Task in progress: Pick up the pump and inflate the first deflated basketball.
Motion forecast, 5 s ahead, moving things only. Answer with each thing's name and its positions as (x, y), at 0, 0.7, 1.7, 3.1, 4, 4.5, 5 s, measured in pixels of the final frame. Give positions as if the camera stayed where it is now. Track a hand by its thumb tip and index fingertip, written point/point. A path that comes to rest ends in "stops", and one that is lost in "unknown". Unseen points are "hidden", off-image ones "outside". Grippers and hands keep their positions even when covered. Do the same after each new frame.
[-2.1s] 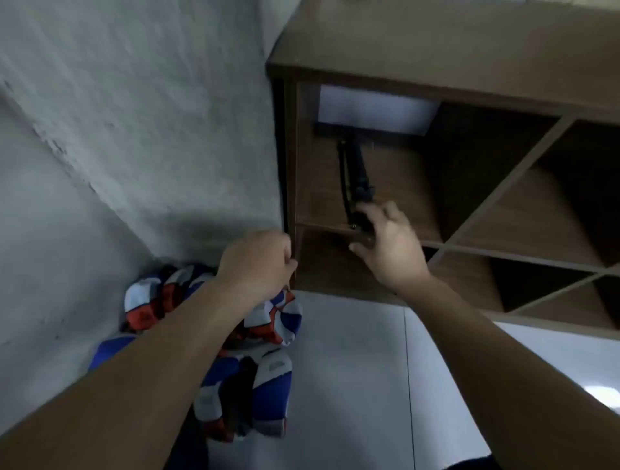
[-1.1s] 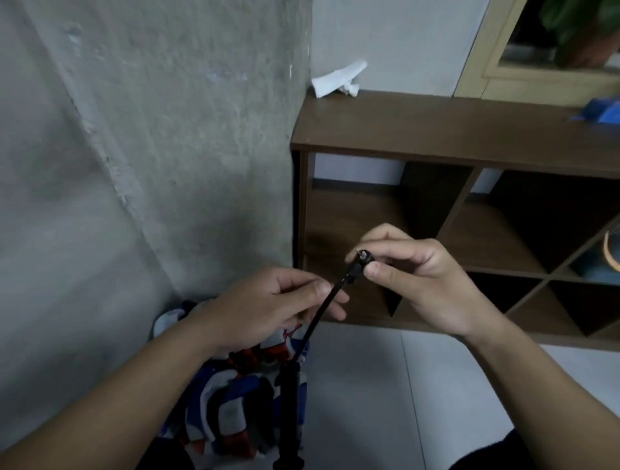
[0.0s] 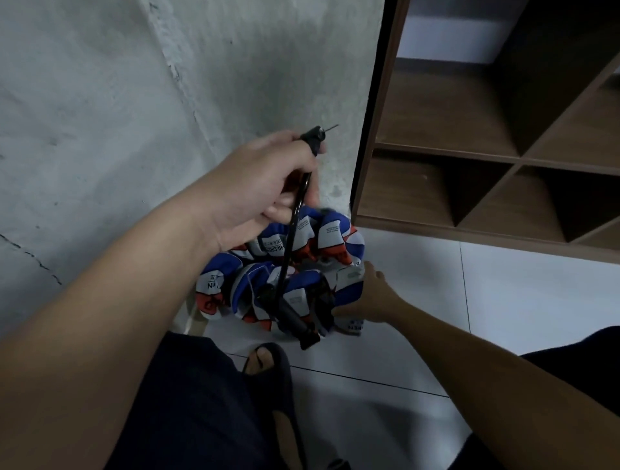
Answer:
black hand pump with hose: (293, 320) (333, 295) (458, 249) (371, 286) (392, 291) (456, 252) (397, 279)
deflated red, white and blue basketball: (347, 294) (393, 271) (547, 194) (524, 197) (518, 215) (520, 210) (526, 218)
left hand: (309, 168)/(324, 157) (378, 123)/(381, 132) (509, 147)/(524, 141) (508, 171)/(500, 183) (477, 179)/(488, 184) (473, 165)/(489, 162) (465, 152)/(473, 148)
right hand: (332, 313)/(362, 268) (382, 292)/(399, 257) (525, 230)/(556, 188) (518, 225)/(527, 189) (496, 227)/(506, 194) (530, 270)/(532, 130) (538, 221)/(518, 141)

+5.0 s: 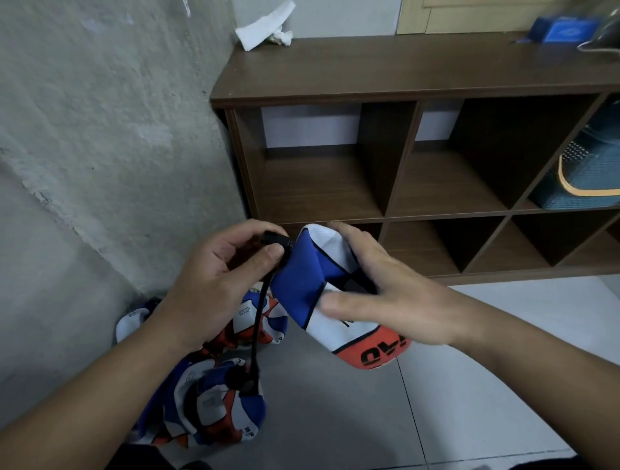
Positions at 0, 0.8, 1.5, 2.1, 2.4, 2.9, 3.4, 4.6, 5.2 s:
black hand pump with hose: (243, 379) (280, 351) (286, 341) (241, 359) (294, 365) (240, 386) (322, 356) (299, 397) (305, 358)
deflated red, white and blue basketball: (337, 296) (343, 298) (344, 298) (335, 298) (329, 301) (334, 300) (360, 287) (307, 388) (307, 388)
left hand: (275, 248)/(286, 242) (314, 327)/(305, 262) (306, 312)/(311, 266) (285, 267)/(297, 244) (292, 277)/(300, 268) (303, 289)/(314, 287) (300, 407)/(320, 346) (284, 340)/(284, 362) (313, 384)/(298, 362)
right hand: (319, 308)/(319, 231) (344, 227)/(349, 263) (345, 229)/(349, 271) (336, 332)/(325, 251) (329, 331)/(325, 266) (333, 332)/(326, 271) (366, 320)/(362, 256) (356, 361)/(364, 353) (348, 333)/(348, 349)

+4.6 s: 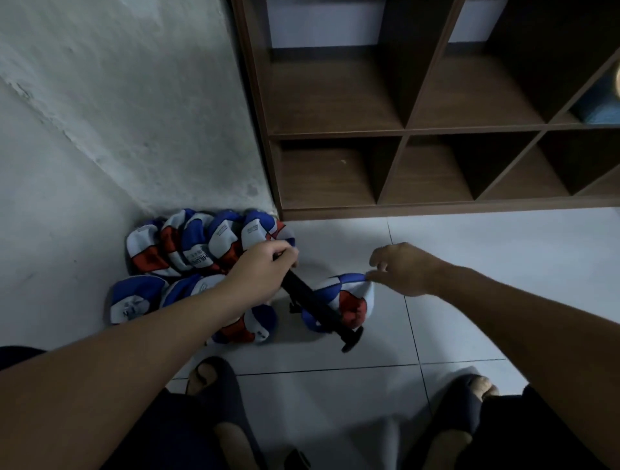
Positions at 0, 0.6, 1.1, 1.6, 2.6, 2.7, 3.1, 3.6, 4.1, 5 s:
black hand pump with hose: (310, 300) (317, 264) (314, 262) (319, 256) (319, 253) (321, 254) (326, 248) (325, 252) (320, 248) (323, 246)
left hand: (296, 249)/(296, 269) (325, 288)/(310, 270) (312, 279)/(300, 280) (325, 265)/(303, 268) (319, 257)/(299, 264) (322, 260)/(303, 264) (319, 256)/(298, 262) (317, 259)/(305, 265) (309, 257)/(292, 264) (312, 252)/(300, 259)
right hand: (365, 273)/(373, 268) (362, 242)/(361, 256) (390, 229)/(384, 240) (369, 228)/(368, 248) (359, 213)/(367, 246) (346, 219)/(353, 248) (396, 212)/(400, 224) (364, 218)/(363, 242) (405, 217)/(408, 230) (390, 217)/(390, 238)

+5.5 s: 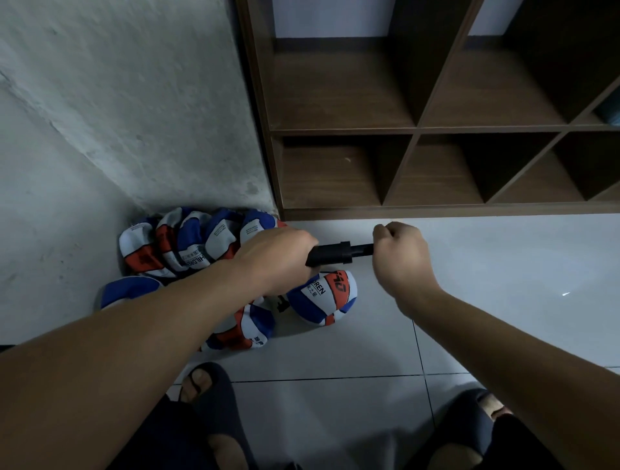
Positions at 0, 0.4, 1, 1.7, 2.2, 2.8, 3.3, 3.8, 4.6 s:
black hand pump with hose: (328, 254) (328, 259) (326, 253) (329, 250) (329, 263) (335, 248) (339, 257) (343, 250) (337, 258)
left hand: (314, 261)/(305, 266) (323, 263)/(308, 271) (312, 259)/(300, 266) (312, 256)/(301, 263) (322, 266)/(306, 273) (325, 258)/(307, 265) (331, 262)/(317, 269) stops
right hand: (384, 232)/(384, 251) (367, 232)/(362, 254) (392, 230)/(395, 249) (397, 228)/(400, 243) (378, 247)/(379, 263) (416, 220)/(421, 230) (384, 224)/(383, 251) (401, 214)/(404, 240) (376, 230)/(376, 258)

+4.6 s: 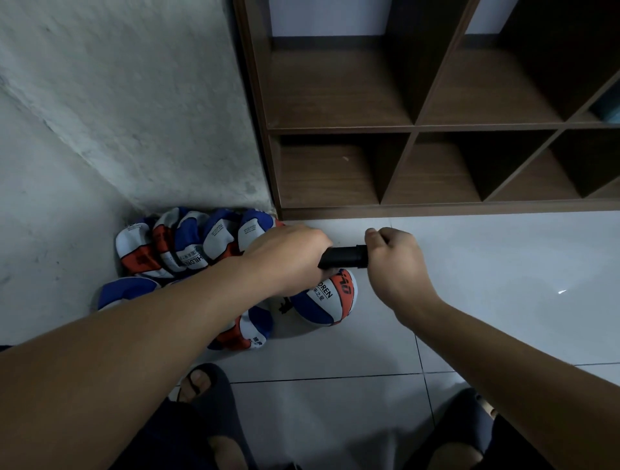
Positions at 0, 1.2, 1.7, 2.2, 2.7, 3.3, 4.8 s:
black hand pump with hose: (336, 257) (337, 255) (335, 245) (335, 258) (327, 244) (330, 253) (329, 248)
left hand: (333, 262)/(316, 268) (331, 261)/(317, 267) (314, 252)/(301, 259) (324, 261)/(312, 268) (308, 251)/(292, 257) (328, 260)/(310, 266) (315, 255)/(297, 262)
right hand: (375, 228)/(375, 256) (371, 225)/(376, 253) (410, 222)/(409, 234) (371, 232)/(372, 257) (412, 227)/(414, 235) (362, 224)/(359, 246) (403, 232)/(410, 241)

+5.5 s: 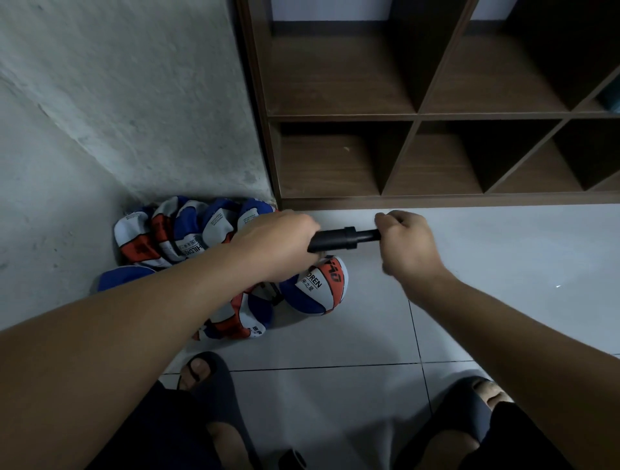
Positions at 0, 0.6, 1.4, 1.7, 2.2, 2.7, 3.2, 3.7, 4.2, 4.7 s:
black hand pump with hose: (330, 239) (328, 238) (325, 225) (328, 243) (332, 233) (330, 236) (333, 235) (330, 233) (334, 234) (328, 225)
left hand: (321, 247)/(306, 253) (317, 243)/(303, 248) (308, 236)/(293, 240) (319, 247)/(305, 256) (325, 242)/(310, 246) (317, 241)/(303, 249) (326, 244)/(312, 246) (316, 240)/(301, 246) (327, 243)/(314, 246) (310, 236)/(295, 243)
right hand: (383, 216)/(381, 234) (379, 220)/(374, 236) (415, 203)/(417, 218) (379, 210)/(370, 230) (377, 208)/(375, 227) (393, 215)/(395, 229) (374, 211)/(372, 231) (401, 211)/(401, 228) (376, 208)/(369, 229) (412, 205)/(410, 214)

